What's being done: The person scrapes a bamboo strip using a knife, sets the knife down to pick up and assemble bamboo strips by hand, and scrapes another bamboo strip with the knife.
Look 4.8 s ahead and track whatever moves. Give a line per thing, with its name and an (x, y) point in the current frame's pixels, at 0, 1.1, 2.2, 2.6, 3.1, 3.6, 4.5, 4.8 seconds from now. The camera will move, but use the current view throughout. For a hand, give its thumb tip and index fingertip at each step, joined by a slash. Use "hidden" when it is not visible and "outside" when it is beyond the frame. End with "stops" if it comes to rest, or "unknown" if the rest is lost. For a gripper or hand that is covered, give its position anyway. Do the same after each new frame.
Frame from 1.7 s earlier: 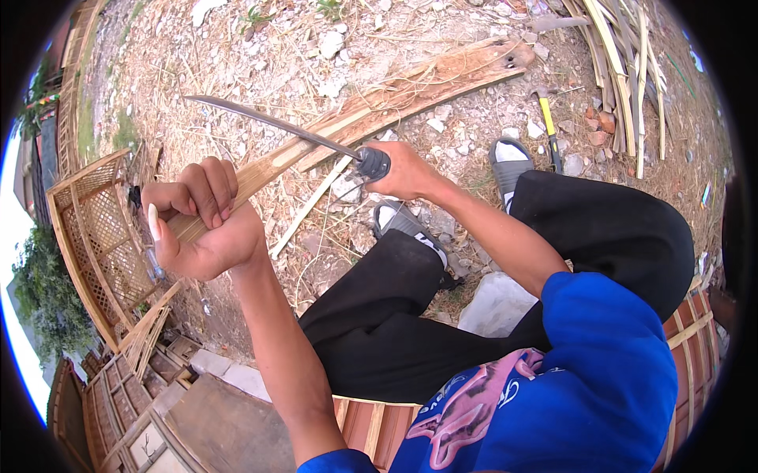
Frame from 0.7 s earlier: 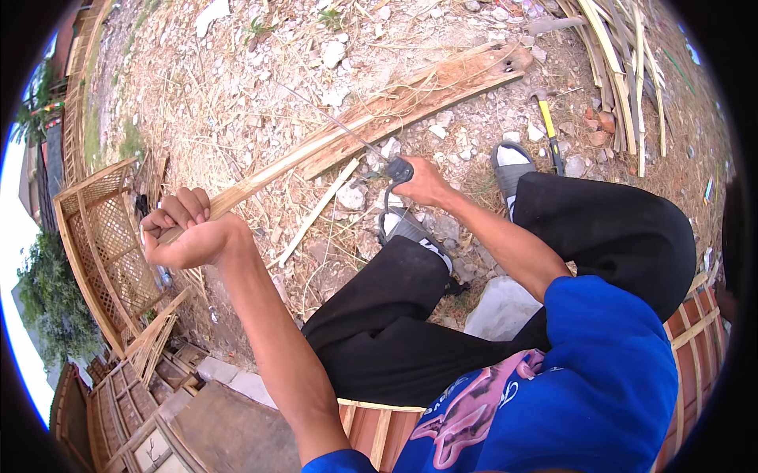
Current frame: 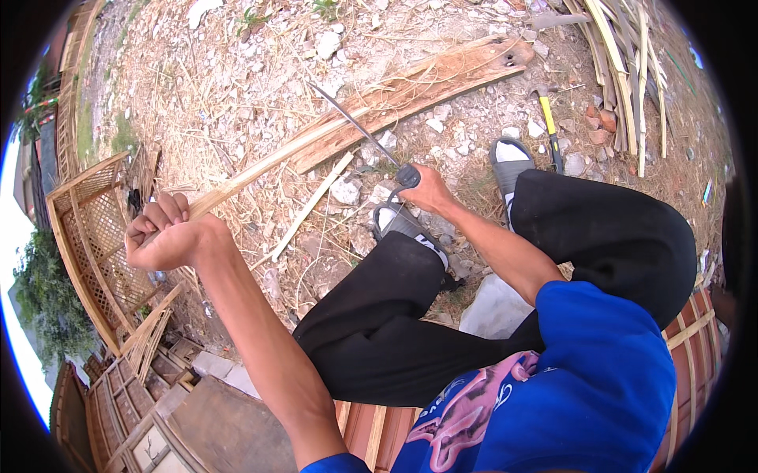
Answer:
long knife with black handle: (373, 141) (380, 136) (399, 145) (334, 151) (325, 150) (380, 140) (392, 99) (335, 160)
flat bamboo strip: (267, 163) (262, 167) (262, 168) (253, 166) (253, 167) (256, 166) (250, 195) (247, 205)
left hand: (134, 232)/(149, 231) (137, 239)/(148, 242) (135, 235)/(148, 237) (122, 227)/(145, 223) (121, 227)/(145, 223) (128, 218)/(149, 220) (146, 179)/(184, 152) (141, 208)/(180, 186)
right hand: (401, 191)/(404, 176) (410, 190)/(416, 176) (421, 196)/(425, 184) (391, 201)/(391, 182) (376, 207)/(376, 188) (407, 198)/(409, 184) (437, 194)/(446, 177) (403, 243)/(407, 208)

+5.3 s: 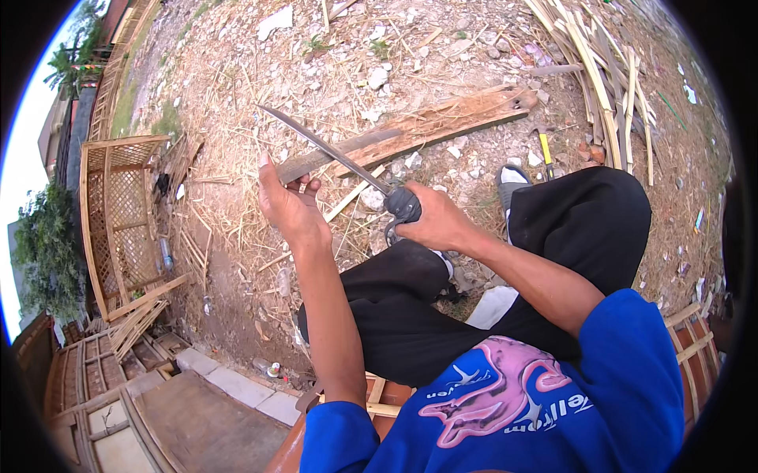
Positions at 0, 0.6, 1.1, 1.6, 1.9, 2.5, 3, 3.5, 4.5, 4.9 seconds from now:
long knife with black handle: (351, 164) (336, 169) (318, 179) (363, 158) (316, 178) (367, 146) (357, 145) (335, 145) (391, 143) (424, 151)
flat bamboo strip: (332, 153) (330, 155) (330, 155) (340, 150) (336, 148) (352, 141) (357, 144) (364, 140) (359, 144) (350, 143)
left hand: (258, 165)/(274, 164) (257, 172)/(283, 168) (264, 171)/(285, 168) (261, 173)/(289, 172) (261, 161)/(286, 158) (270, 152)/(303, 153) (282, 147)/(312, 154) (288, 146)/(316, 156) (285, 146)/(310, 159) (270, 144)/(295, 155)
right hand: (401, 228)/(403, 204) (402, 229)/(402, 208) (398, 238)/(397, 212) (408, 222)/(409, 203) (399, 234)/(397, 206) (410, 209)/(413, 192) (412, 208)/(412, 187) (410, 209)/(410, 188) (428, 193)/(434, 183) (449, 191)/(457, 190)

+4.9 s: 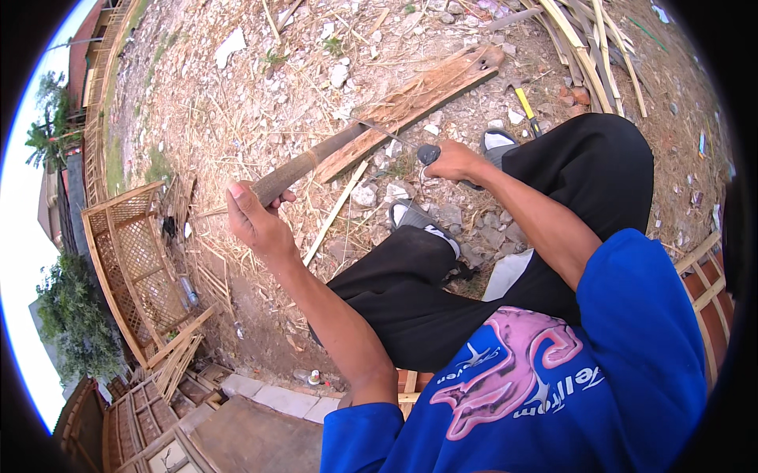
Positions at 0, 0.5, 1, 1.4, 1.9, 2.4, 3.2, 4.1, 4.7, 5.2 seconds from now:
long knife with black handle: (397, 138) (419, 137) (416, 134) (409, 134) (281, 181) (290, 171) (388, 149) (385, 117) (297, 134) (306, 98)
flat bamboo strip: (306, 161) (303, 157) (303, 164) (298, 166) (282, 174) (278, 175) (283, 166) (294, 148) (300, 207) (342, 165)
left hand: (229, 186)/(258, 186) (214, 193)/(241, 191) (221, 198)/(245, 194) (218, 198)/(237, 194) (217, 204)/(216, 202) (218, 204)/(215, 202) (209, 203)/(215, 200) (263, 146)/(242, 156) (188, 201)/(190, 194) (293, 179)/(290, 162)
right hand: (432, 173)/(440, 169) (447, 169)/(460, 169) (445, 162)/(452, 160) (440, 164)/(450, 160) (349, 224)/(346, 198) (358, 210)/(357, 191) (418, 186)/(422, 178) (413, 159)/(418, 157) (360, 204)/(355, 171) (339, 173)/(344, 158)

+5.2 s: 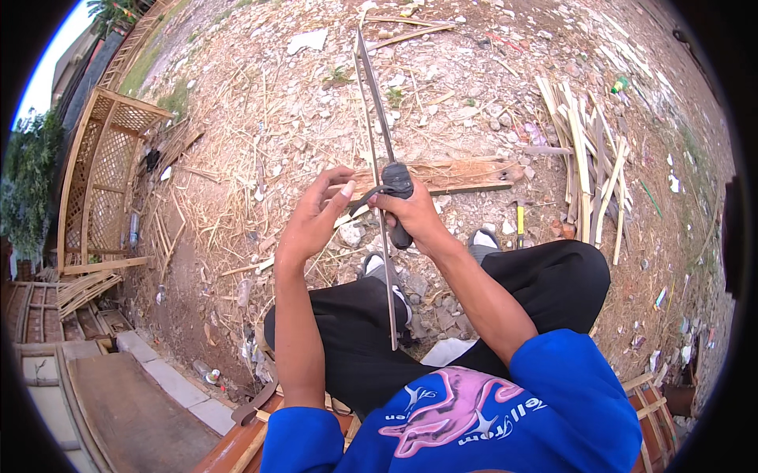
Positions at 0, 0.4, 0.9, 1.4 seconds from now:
long knife with black handle: (383, 128) (444, 157) (408, 197) (405, 210)
flat bamboo strip: (378, 195) (395, 212) (342, 186) (338, 177)
left hand: (340, 183)/(341, 168) (399, 241)/(415, 206) (231, 176)/(273, 181) (250, 158)/(271, 164)
right hand: (373, 200)/(381, 190) (419, 173)/(418, 177) (405, 223)/(407, 214) (412, 243)/(414, 237)

